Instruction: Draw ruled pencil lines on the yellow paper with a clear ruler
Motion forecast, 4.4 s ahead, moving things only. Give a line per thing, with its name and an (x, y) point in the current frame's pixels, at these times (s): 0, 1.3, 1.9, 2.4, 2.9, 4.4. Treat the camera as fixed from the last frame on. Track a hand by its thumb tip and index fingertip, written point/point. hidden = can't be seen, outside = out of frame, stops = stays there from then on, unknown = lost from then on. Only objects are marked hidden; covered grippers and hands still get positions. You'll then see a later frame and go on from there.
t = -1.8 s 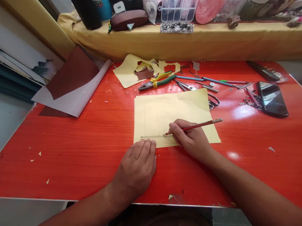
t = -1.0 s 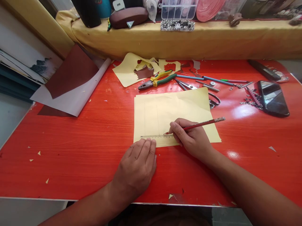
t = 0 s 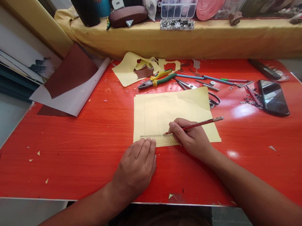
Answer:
red pencil: (193, 126) (195, 125) (194, 126) (193, 126) (198, 126) (208, 126)
right hand: (170, 122)/(171, 135) (171, 121)/(172, 135) (170, 121)/(173, 136) (169, 122)/(172, 136) (175, 120)/(174, 134) (183, 117)/(179, 132)

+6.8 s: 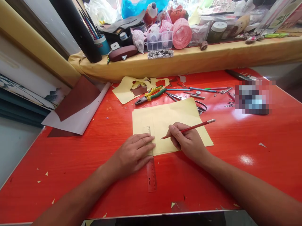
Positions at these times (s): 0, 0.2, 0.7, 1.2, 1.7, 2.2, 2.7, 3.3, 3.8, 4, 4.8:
red pencil: (188, 129) (183, 131) (185, 129) (184, 129) (184, 130) (183, 130) (183, 128) (180, 120) (176, 120) (180, 122) (178, 124)
clear plastic ruler: (150, 157) (151, 157) (154, 157) (159, 163) (159, 168) (158, 170) (158, 170) (156, 159) (156, 167) stops
left hand: (151, 154)/(157, 146) (153, 154)/(157, 145) (151, 157)/(155, 148) (153, 159)/(158, 148) (153, 161)/(157, 153) (154, 162)/(158, 153) (151, 157)/(158, 153) (147, 148)/(156, 144) (150, 156)/(157, 151) stops
right hand: (169, 125)/(169, 138) (165, 128)/(166, 141) (166, 125)/(167, 138) (165, 126)/(167, 139) (165, 127)/(167, 140) (164, 127)/(166, 140) (165, 124)/(166, 137) (163, 116)/(165, 129) (160, 116)/(163, 129) (161, 118)/(163, 131) (161, 121)/(162, 133)

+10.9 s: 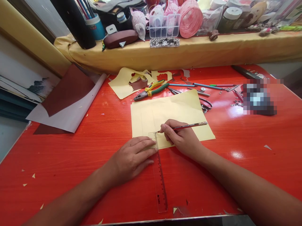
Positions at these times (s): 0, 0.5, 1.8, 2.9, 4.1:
clear plastic ruler: (157, 169) (157, 168) (157, 169) (149, 170) (139, 171)
left hand: (151, 157)/(158, 151) (151, 158)/(158, 151) (151, 158)/(157, 151) (147, 157)/(153, 151) (140, 157)/(141, 147)

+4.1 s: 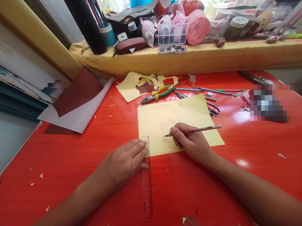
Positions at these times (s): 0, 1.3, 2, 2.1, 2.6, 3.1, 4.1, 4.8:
red pencil: (193, 131) (192, 131) (193, 131) (192, 131) (193, 131) (194, 130) (173, 134) (172, 134)
left hand: (148, 161)/(148, 150) (146, 169)/(149, 151) stops
right hand: (171, 127)/(172, 139) (170, 127)/(171, 139) (170, 128)/(170, 138) (170, 128)/(170, 138) (171, 127)/(171, 138) (172, 124)/(172, 138) (154, 129)/(157, 141) (153, 130)/(156, 141)

